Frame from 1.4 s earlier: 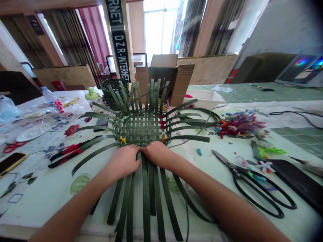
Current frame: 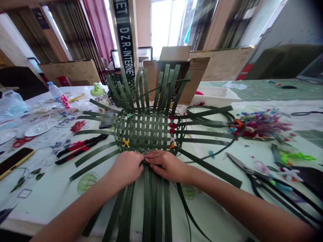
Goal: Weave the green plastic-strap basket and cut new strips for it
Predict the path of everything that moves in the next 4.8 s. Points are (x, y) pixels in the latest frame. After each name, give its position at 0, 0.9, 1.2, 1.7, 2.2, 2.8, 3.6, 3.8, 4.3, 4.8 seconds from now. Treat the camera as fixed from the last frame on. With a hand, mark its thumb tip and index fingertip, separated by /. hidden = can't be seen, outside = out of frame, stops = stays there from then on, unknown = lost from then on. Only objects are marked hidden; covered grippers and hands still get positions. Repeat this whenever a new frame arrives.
unfinished green plastic-strap basket: (147, 131) (143, 133) (142, 132) (143, 133) (143, 133) (143, 133) (143, 133) (142, 132) stops
long thin green weaving strip: (184, 205) (208, 225) (191, 203) (161, 219) (166, 224) (170, 221) (178, 216) (205, 199) (206, 219) (203, 209)
left hand: (140, 164)/(142, 163) (139, 158)/(140, 162) (138, 158)/(142, 158) (138, 158)/(141, 160) (138, 160)/(142, 163) (137, 159)/(138, 163) (138, 158)/(140, 162) (138, 158)/(142, 159) (137, 159)/(134, 166) (139, 157)/(132, 161)
right hand: (151, 166)/(142, 164) (157, 165)/(158, 170) (158, 167)/(153, 175) (150, 190)/(146, 170) (142, 187)/(143, 166) (134, 205)/(135, 171) (152, 177)/(142, 174) (150, 151)/(144, 150) (137, 156)/(142, 158) (133, 152)/(141, 156)

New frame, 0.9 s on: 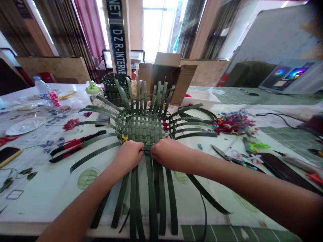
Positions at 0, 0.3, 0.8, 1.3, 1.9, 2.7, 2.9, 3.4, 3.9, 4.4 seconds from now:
long thin green weaving strip: (202, 198) (188, 183) (164, 201) (168, 204) (172, 200) (179, 195) (200, 176) (201, 193) (199, 185) (218, 210)
left hand: (140, 151)/(141, 155) (140, 151)/(143, 151) (140, 151)/(142, 153) (140, 153)/(143, 155) (138, 152)/(140, 156) (139, 151)/(141, 155) (139, 151)/(143, 152) (140, 151)/(137, 158) (141, 149)/(135, 153) unknown
right hand: (158, 155)/(159, 160) (159, 157)/(155, 164) (153, 177)/(148, 161) (145, 175)/(144, 158) (140, 190)/(139, 162) (155, 165)/(146, 164) (153, 143)/(146, 143) (140, 148)/(144, 151) (137, 144)/(145, 148) (142, 168)/(139, 166)

